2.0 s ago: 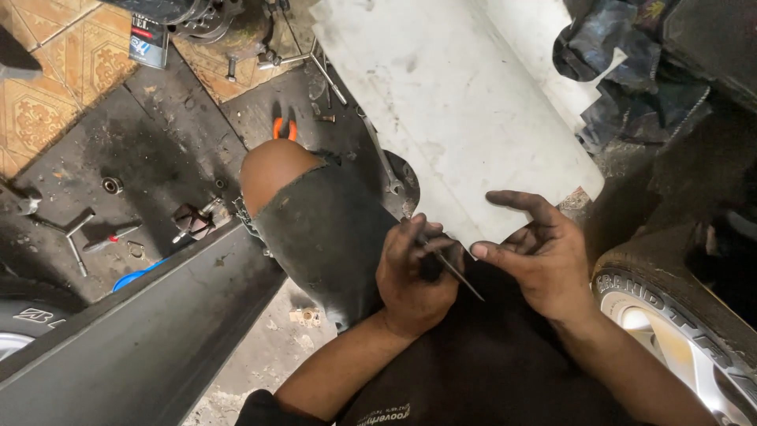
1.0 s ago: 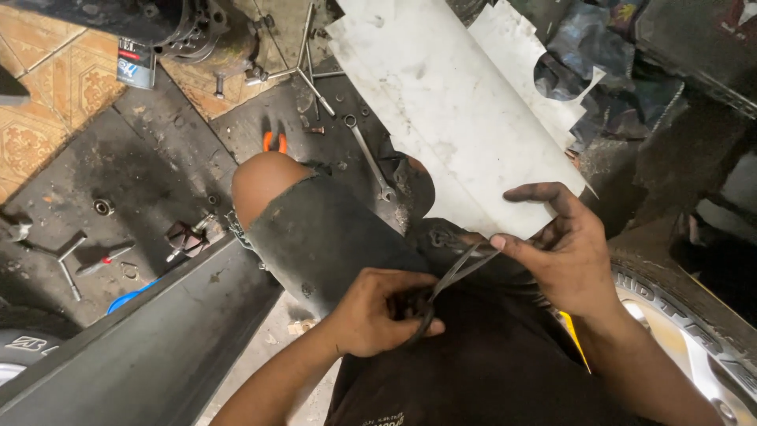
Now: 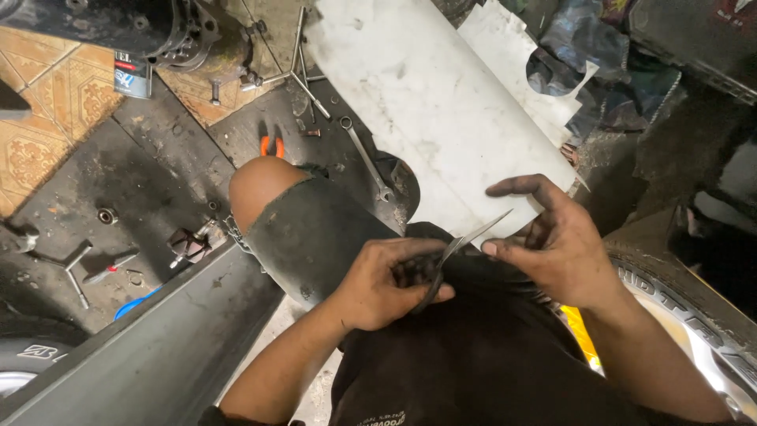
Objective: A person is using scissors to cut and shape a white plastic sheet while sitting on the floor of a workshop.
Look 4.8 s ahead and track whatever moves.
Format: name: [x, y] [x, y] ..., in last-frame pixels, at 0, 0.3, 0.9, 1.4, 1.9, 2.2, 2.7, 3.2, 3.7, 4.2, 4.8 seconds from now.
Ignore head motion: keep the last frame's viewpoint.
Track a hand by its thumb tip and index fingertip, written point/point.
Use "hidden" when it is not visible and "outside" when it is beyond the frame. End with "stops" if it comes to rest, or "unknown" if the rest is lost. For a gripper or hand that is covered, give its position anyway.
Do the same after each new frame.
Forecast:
white plastic sheet: [447, 112] [433, 110] [456, 117] [444, 120] [439, 123] [440, 123] [438, 114] [449, 114] [460, 103] [495, 29] [495, 29]
black-handled scissors: [451, 251] [433, 238] [460, 246] [463, 251] [449, 246] [440, 279] [432, 288] [440, 284] [441, 288] [425, 276] [414, 286]
left hand: [451, 294]/[451, 250] [438, 290]/[432, 249] [464, 296]/[455, 255] [473, 296]/[461, 255] [457, 290]/[447, 256] [450, 325]/[437, 298] [438, 336]/[431, 310] [447, 331]/[441, 297] [426, 334]/[457, 305] [399, 314]/[445, 303] [426, 331]/[425, 298]
right hand: [486, 248]/[496, 200] [462, 237]/[446, 186] [477, 238]/[492, 237] [471, 246]/[486, 229] [469, 241]/[497, 230] [470, 237]/[497, 228] [467, 237]/[489, 223] [472, 238]/[498, 224] [484, 230]/[488, 212] [473, 233]/[472, 219] [443, 221]/[455, 212]

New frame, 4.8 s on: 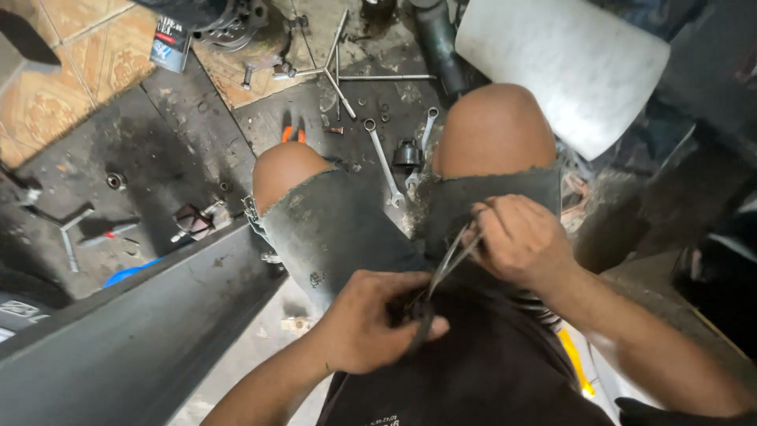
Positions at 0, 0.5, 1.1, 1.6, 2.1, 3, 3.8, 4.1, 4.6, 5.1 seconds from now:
black-handled scissors: [436, 278] [415, 232] [373, 169] [359, 157] [364, 140] [375, 99] [367, 95] [376, 96] [384, 99] [389, 110]
orange-handled pliers: [293, 135] [293, 135] [293, 135] [322, 163] [203, 127] [283, 119] [281, 117] [287, 117] [280, 114] [160, 93]
left hand: [444, 322]/[444, 291] [423, 275]/[395, 235] [176, 207]/[157, 198] [304, 150]/[298, 154] [218, 153]/[201, 129] [267, 157]/[254, 86] [282, 132]/[262, 102] [287, 140]/[265, 94] [284, 140]/[269, 106] [193, 111]/[173, 93]
right hand: [469, 221]/[482, 214] [417, 229]/[411, 223] [366, 168]/[380, 175] [360, 159]/[376, 178] [366, 142]/[372, 130] [380, 102]/[382, 86] [363, 96]/[367, 89] [377, 92]/[383, 80] [383, 93]/[390, 88] [392, 115]/[401, 111]

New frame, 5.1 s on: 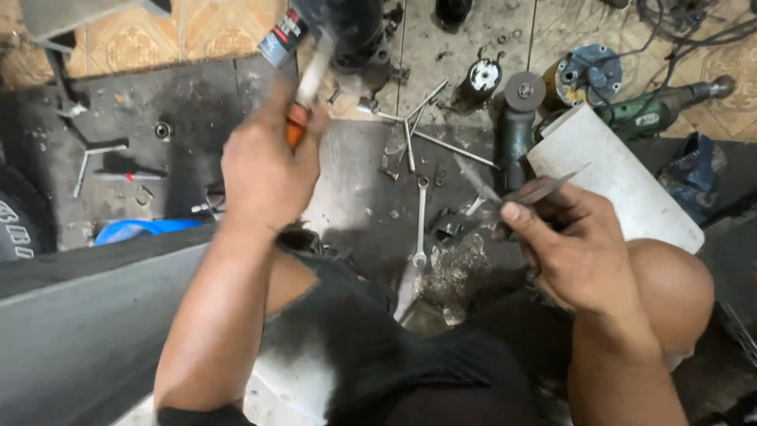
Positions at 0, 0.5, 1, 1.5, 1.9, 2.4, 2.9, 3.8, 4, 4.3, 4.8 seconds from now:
white plastic sheet: [615, 175] [615, 175] [615, 175] [615, 175] [589, 199] [661, 126] [649, 153] [542, 265] [506, 253] [546, 250] [680, 222]
black-handled scissors: [503, 204] [532, 179] [584, 148] [488, 186] [467, 212] [553, 259] [580, 389] [506, 283] [580, 320] [556, 327] [499, 288]
orange-handled pliers: [304, 104] [316, 207] [328, 214] [345, 223] [364, 234] stops
left hand: [323, 130]/[308, 106] [326, 213]/[320, 208] [467, 205]/[478, 170] [491, 222]/[490, 155] [476, 223]/[477, 186] [507, 297]/[551, 262] [542, 419]/[578, 376] [513, 307]/[514, 245] [560, 350]/[571, 289] [560, 360]/[559, 303] [488, 302]/[508, 284]
right hand: [505, 209]/[514, 209] [513, 192]/[520, 186] [576, 153]/[542, 164] [532, 220]/[550, 146] [589, 274]/[602, 277] outside outside [451, 385]/[457, 359] [487, 412]/[480, 378] [701, 268]/[663, 262] [704, 255]/[710, 224]

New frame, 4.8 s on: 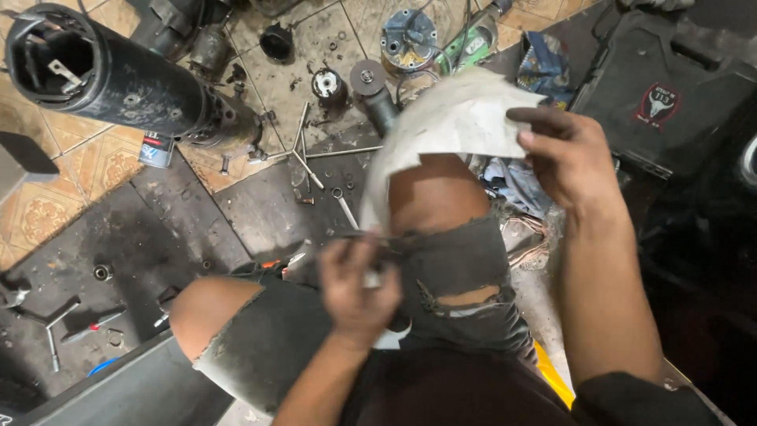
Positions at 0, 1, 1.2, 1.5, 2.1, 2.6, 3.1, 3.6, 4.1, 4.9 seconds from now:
white plastic sheet: [450, 124] [395, 183] [405, 191] [411, 191] [413, 188] [418, 190] [411, 187] [407, 192] stops
black-handled scissors: [378, 248] [413, 311] [423, 297] [432, 294] [435, 295] [436, 298] stops
left hand: [383, 264]/[374, 243] [422, 344]/[415, 304] [432, 332]/[423, 290] [438, 336]/[430, 292] [447, 339]/[428, 292] [448, 347]/[430, 298] [447, 350]/[431, 302] [454, 351]/[434, 309] [453, 350]/[437, 302] [454, 338]/[433, 318]
right hand: [512, 134]/[511, 107] [439, 278]/[450, 248] [437, 288]/[444, 245] [442, 289]/[452, 244] [443, 287]/[453, 249] [447, 297]/[468, 235] [444, 297]/[465, 226] [441, 300]/[459, 227] [439, 304]/[459, 230] [442, 306]/[465, 235]

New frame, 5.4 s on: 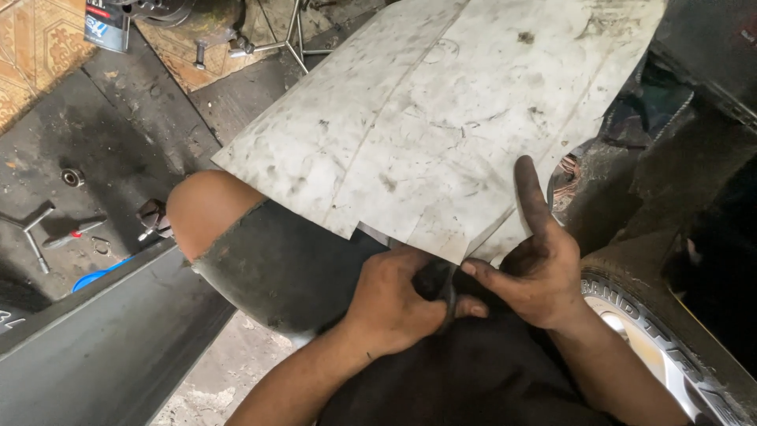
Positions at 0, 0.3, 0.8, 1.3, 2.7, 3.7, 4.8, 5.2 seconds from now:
white plastic sheet: [450, 124] [444, 126] [448, 125] [447, 126] [445, 124] [504, 113] [466, 99] [447, 106]
black-handled scissors: [459, 263] [459, 268] [457, 266] [458, 266] [458, 258] [489, 242] [514, 236] [429, 251]
left hand: [488, 313]/[465, 260] [487, 311]/[465, 259] [478, 316]/[463, 260] [480, 315]/[467, 267] [490, 304]/[450, 268] [475, 324]/[468, 250] [495, 258]/[503, 203] [432, 303]/[415, 255]
right hand: [467, 265]/[526, 169] [464, 267]/[523, 174] [477, 263]/[507, 195] [474, 260]/[516, 180] [468, 258]/[537, 165] [532, 257]/[562, 218] [540, 246]/[547, 186] [522, 238]/[510, 197]

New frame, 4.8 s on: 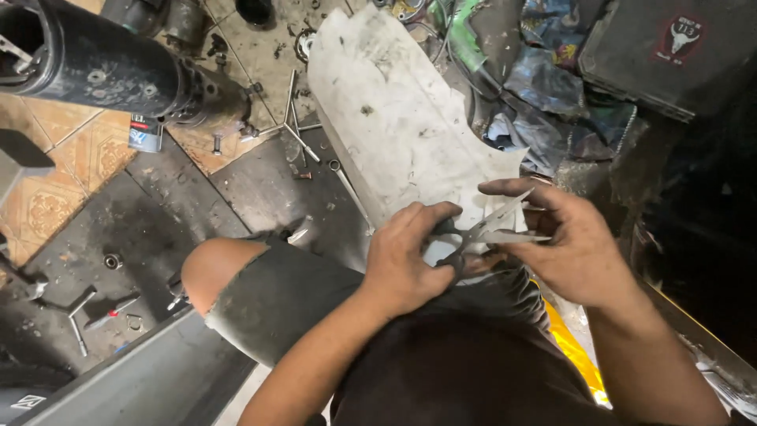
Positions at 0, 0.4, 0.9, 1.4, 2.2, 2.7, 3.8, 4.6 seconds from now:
white plastic sheet: [408, 136] [398, 144] [390, 145] [379, 158] [384, 165] [389, 160] [384, 161] [391, 160]
black-handled scissors: [471, 237] [405, 261] [410, 250] [419, 255] [433, 267] [436, 269] [447, 268] [447, 272]
left hand: [460, 258]/[455, 211] [412, 305]/[396, 268] [411, 292]/[388, 269] [423, 297]/[394, 274] [443, 311]/[404, 280] [440, 315]/[404, 281] [456, 311]/[410, 277] [453, 321]/[410, 281]
right hand: [493, 241]/[487, 191] [479, 238]/[463, 206] [463, 264]/[454, 214] [460, 277]/[448, 220] [459, 272]/[457, 222] [465, 273]/[464, 222] [466, 277]/[456, 234] [465, 286]/[457, 237]

